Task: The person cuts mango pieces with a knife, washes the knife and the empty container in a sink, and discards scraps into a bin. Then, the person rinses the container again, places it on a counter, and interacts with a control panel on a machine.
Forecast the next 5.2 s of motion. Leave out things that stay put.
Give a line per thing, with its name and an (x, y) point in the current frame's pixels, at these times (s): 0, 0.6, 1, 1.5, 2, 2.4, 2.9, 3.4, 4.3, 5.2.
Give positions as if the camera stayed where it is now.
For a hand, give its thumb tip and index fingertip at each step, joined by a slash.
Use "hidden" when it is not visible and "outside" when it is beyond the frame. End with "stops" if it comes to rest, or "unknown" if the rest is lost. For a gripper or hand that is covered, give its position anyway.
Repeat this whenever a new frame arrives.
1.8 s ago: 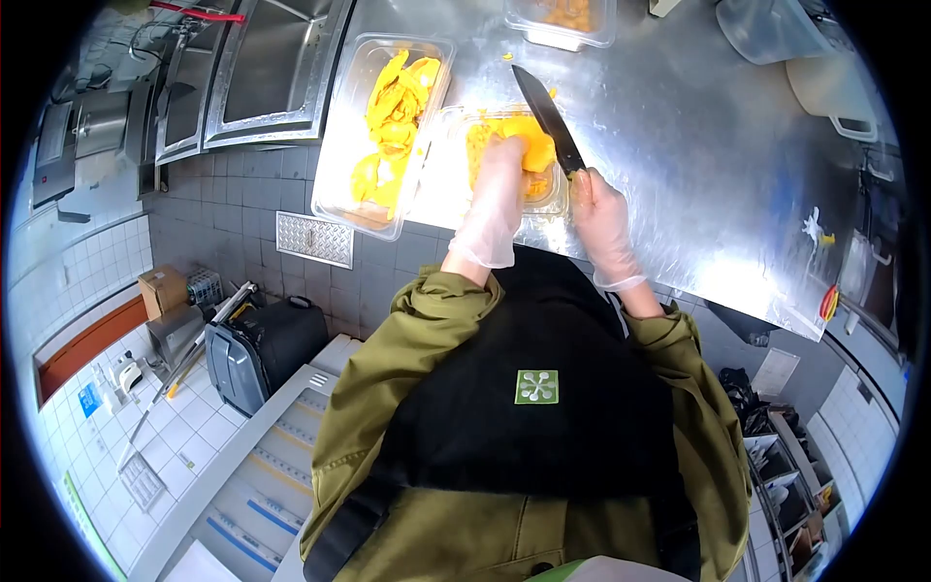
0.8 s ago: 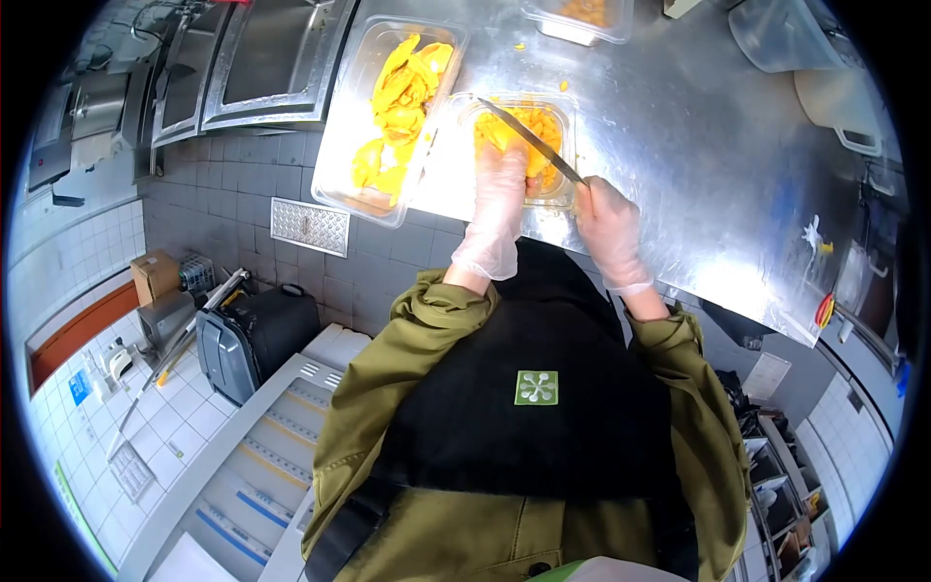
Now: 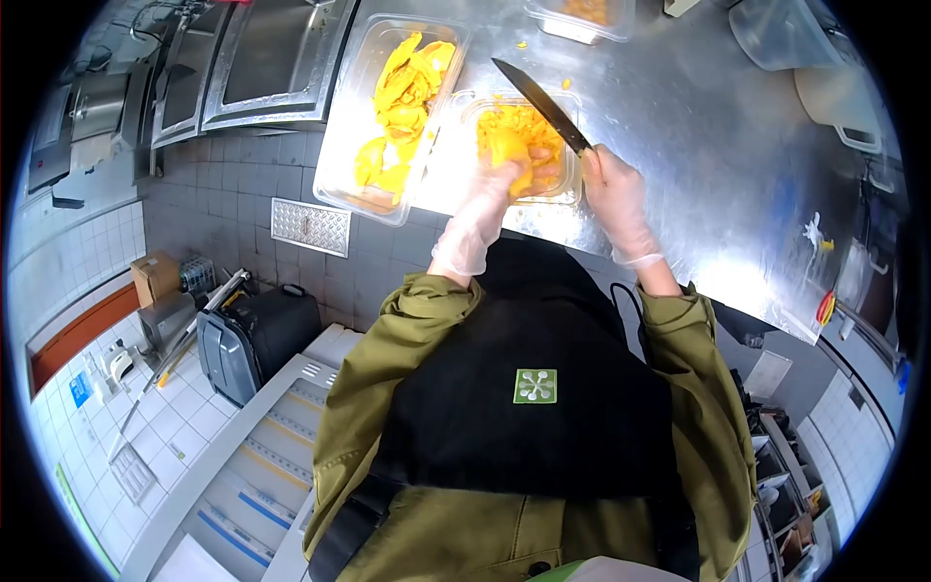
black kitchen knife: (559, 121) (550, 136) (538, 145) (525, 142) (530, 152) (532, 165) (516, 165) (514, 158) (539, 140) (536, 142)
peeled mango piece: (509, 157) (517, 150) (515, 148) (516, 166) (514, 158) (508, 155) (512, 173) (513, 176) (369, 148) (379, 95)
left hand: (522, 147)/(533, 139) (513, 137)/(524, 145) (504, 138)/(514, 145) (514, 160)/(524, 166) (510, 147)/(517, 146) (510, 143)/(516, 146) (513, 163)/(519, 169) (509, 168)/(516, 175) (365, 134)/(359, 134) (370, 106)/(376, 104)
right hand: (585, 157)/(592, 166) (579, 170)/(585, 179) (568, 179)/(576, 181) (549, 157)/(561, 161) (566, 179)/(579, 185) (552, 179)/(563, 180) (544, 177)/(553, 174) (541, 173)/(547, 166) (568, 171)/(579, 176) (561, 176)/(570, 182)

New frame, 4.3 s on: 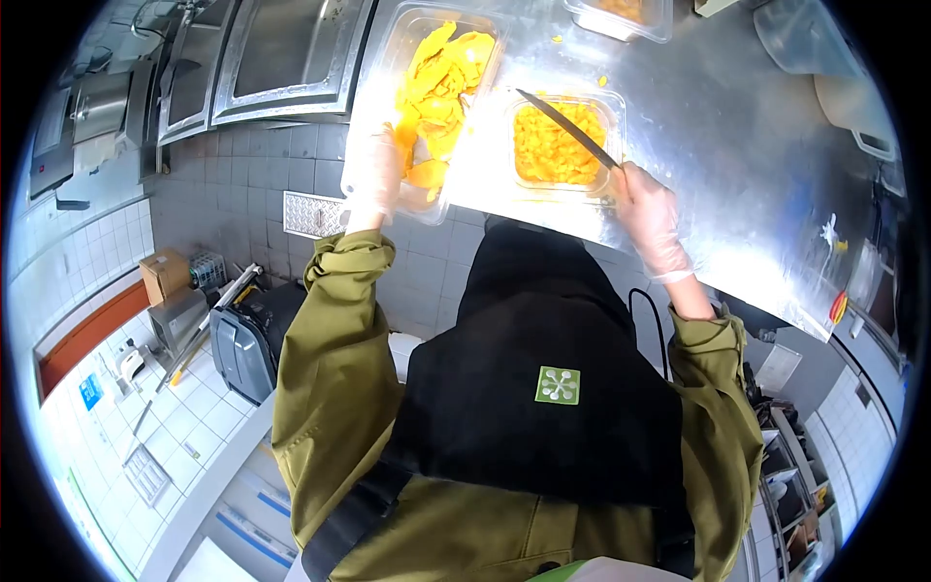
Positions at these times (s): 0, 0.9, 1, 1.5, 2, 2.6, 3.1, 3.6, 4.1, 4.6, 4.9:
black kitchen knife: (586, 141) (583, 143) (586, 142) (599, 146) (594, 148) (610, 148) (599, 144) (602, 139) (590, 125) (587, 118) (575, 123)
peeled mango piece: (403, 143) (409, 87) (413, 83) hidden hidden hidden hidden hidden hidden hidden hidden
peeled mango piece: hidden hidden hidden hidden hidden hidden (414, 148) (417, 129) (557, 146) (555, 150) (560, 160)
left hand: (399, 128)/(391, 128) (400, 98)/(405, 96) (400, 97)/(406, 96) (397, 99)/(399, 92) (377, 90)/(372, 90) (408, 141)/(394, 141) (414, 165)/(410, 157) (431, 137)/(410, 123) (566, 151)/(563, 136) (541, 128)/(557, 127) (549, 131)/(562, 134)
right hand: (616, 174)/(626, 180) (608, 180)/(616, 186) (612, 180)/(619, 186) (624, 184)/(632, 192) (621, 186)/(627, 190) (629, 185)/(631, 195) (622, 183)/(626, 190) (618, 180)/(614, 191) (603, 156)/(580, 157) (611, 158)/(609, 162) (608, 156)/(612, 164)

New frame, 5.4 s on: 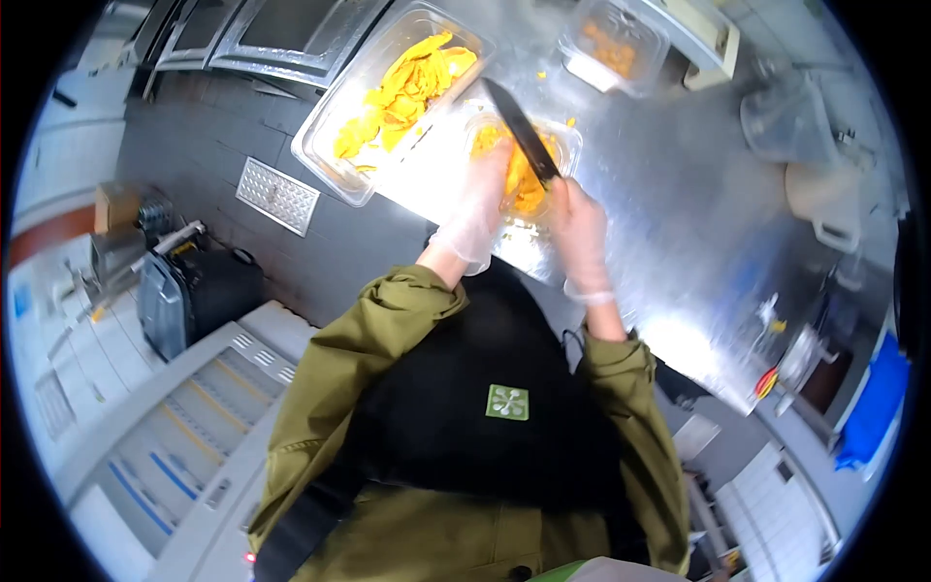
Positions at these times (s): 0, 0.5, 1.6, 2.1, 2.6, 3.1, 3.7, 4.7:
black kitchen knife: (532, 148) (526, 144) (530, 153) (513, 155) (529, 153) (536, 144) (533, 168) (523, 171)
peeled mango piece: (514, 169) (513, 169) (510, 167) (514, 184) (497, 178) (525, 181) (522, 179) (506, 187)
left hand: (502, 135)/(516, 144) (501, 142)/(519, 151) (509, 155)/(515, 162) (509, 173)/(518, 181) (490, 159)/(492, 180) (526, 181)/(534, 189) (524, 168)/(527, 174) (504, 175)/(502, 190)
right hand: (553, 185)/(556, 192) (548, 182)/(550, 190) (552, 193)/(557, 207) (535, 176)/(547, 186) (552, 187)/(559, 199) (556, 175)/(565, 186) (547, 185)/(559, 192) (539, 185)/(553, 187)

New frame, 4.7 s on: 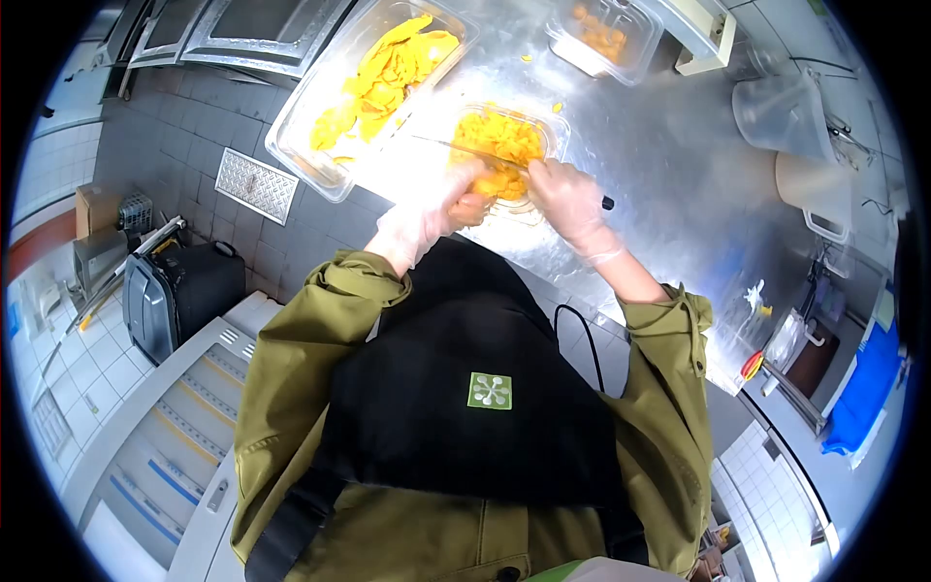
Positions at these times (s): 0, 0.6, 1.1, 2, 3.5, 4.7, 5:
black kitchen knife: (508, 162) (543, 140) (560, 143) (545, 128) (509, 145) (516, 156) (499, 160)
peeled mango piece: (490, 180) (492, 154) (506, 157) (499, 150) (492, 162) (495, 171) (492, 179)
left hand: (489, 167)/(486, 184) (504, 178)/(507, 172) (515, 172)/(507, 176) (487, 132)/(500, 150) (487, 133)/(500, 141) (495, 162)/(493, 159) (492, 165)/(500, 166)
right hand: (525, 176)/(540, 179) (549, 169)/(537, 179) (555, 172)/(533, 182) (554, 165)/(554, 178) (527, 181)/(533, 193) (533, 180)/(544, 186) (526, 176)/(536, 180)

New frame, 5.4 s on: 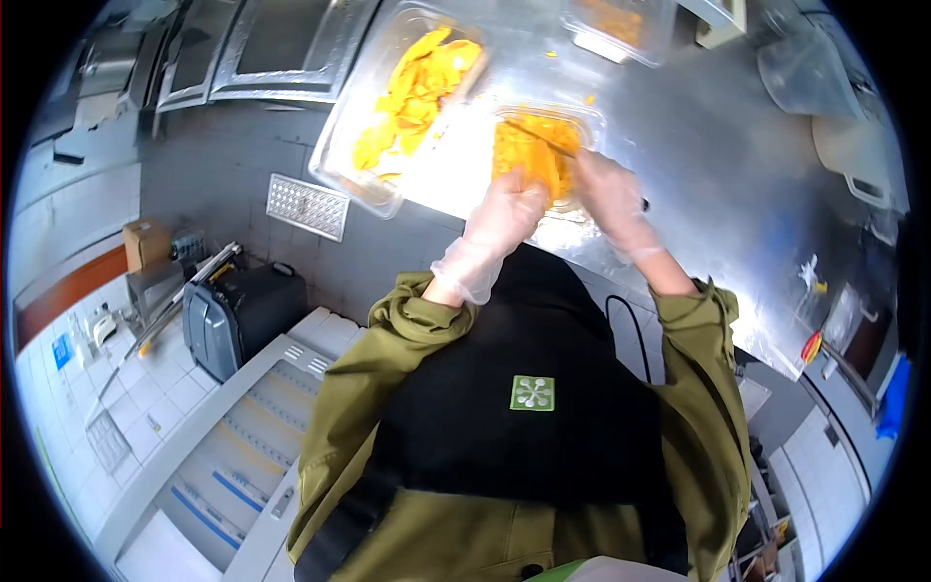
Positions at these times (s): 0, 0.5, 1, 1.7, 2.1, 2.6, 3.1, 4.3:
black kitchen knife: (557, 147) (567, 145) (562, 132) (539, 126) (569, 145) (587, 134) (580, 132) (571, 162)
peeled mango piece: (532, 173) (379, 127) hidden hidden hidden hidden hidden hidden
peeled mango piece: hidden (410, 135) (409, 120) (509, 146) (546, 157) (569, 149) (562, 155) (541, 162)
left hand: (539, 182)/(541, 186) (386, 142)/(380, 144) (408, 134)/(414, 124) (508, 109)/(516, 119) (540, 118)/(553, 122) (557, 131)/(572, 150) (545, 142)/(554, 148) (546, 149)/(549, 147)
right hand: (574, 165)/(586, 170) (590, 182)/(598, 191) (573, 174)/(580, 181) (559, 164)/(568, 177) (595, 187)/(601, 196) (606, 174)/(609, 183) (602, 173)/(602, 180) (593, 196)/(601, 208)

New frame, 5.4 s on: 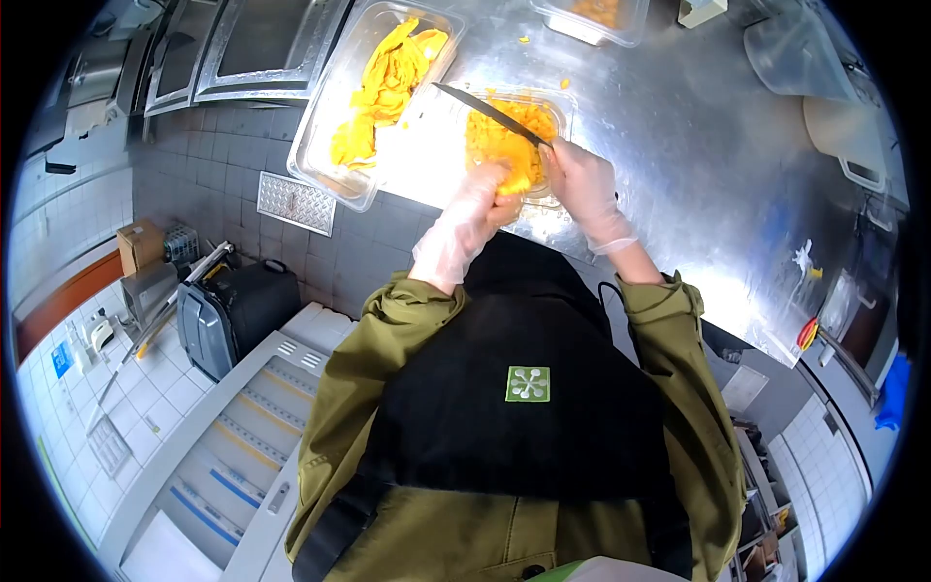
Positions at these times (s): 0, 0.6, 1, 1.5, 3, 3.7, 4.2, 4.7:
black kitchen knife: (519, 129) (525, 146) (524, 122) (522, 133) (533, 121) (525, 127) (516, 135) (514, 148)
peeled mango piece: (509, 166) (513, 162) (491, 150) (487, 135) (501, 141) (492, 139) (491, 145) (497, 156)
left hand: (507, 160)/(515, 172) (513, 156)/(519, 160) (496, 151)/(505, 149) (494, 127)/(499, 118) (488, 124)/(505, 139) (480, 127)/(497, 135) (486, 131)/(502, 137) (489, 145)/(501, 147)
right hand: (543, 154)/(558, 164) (539, 160)/(556, 168) (550, 146)/(566, 154) (549, 162)/(561, 169) (552, 149)/(556, 161) (549, 159)/(557, 172) (542, 167)/(557, 178) (524, 155)/(539, 159)

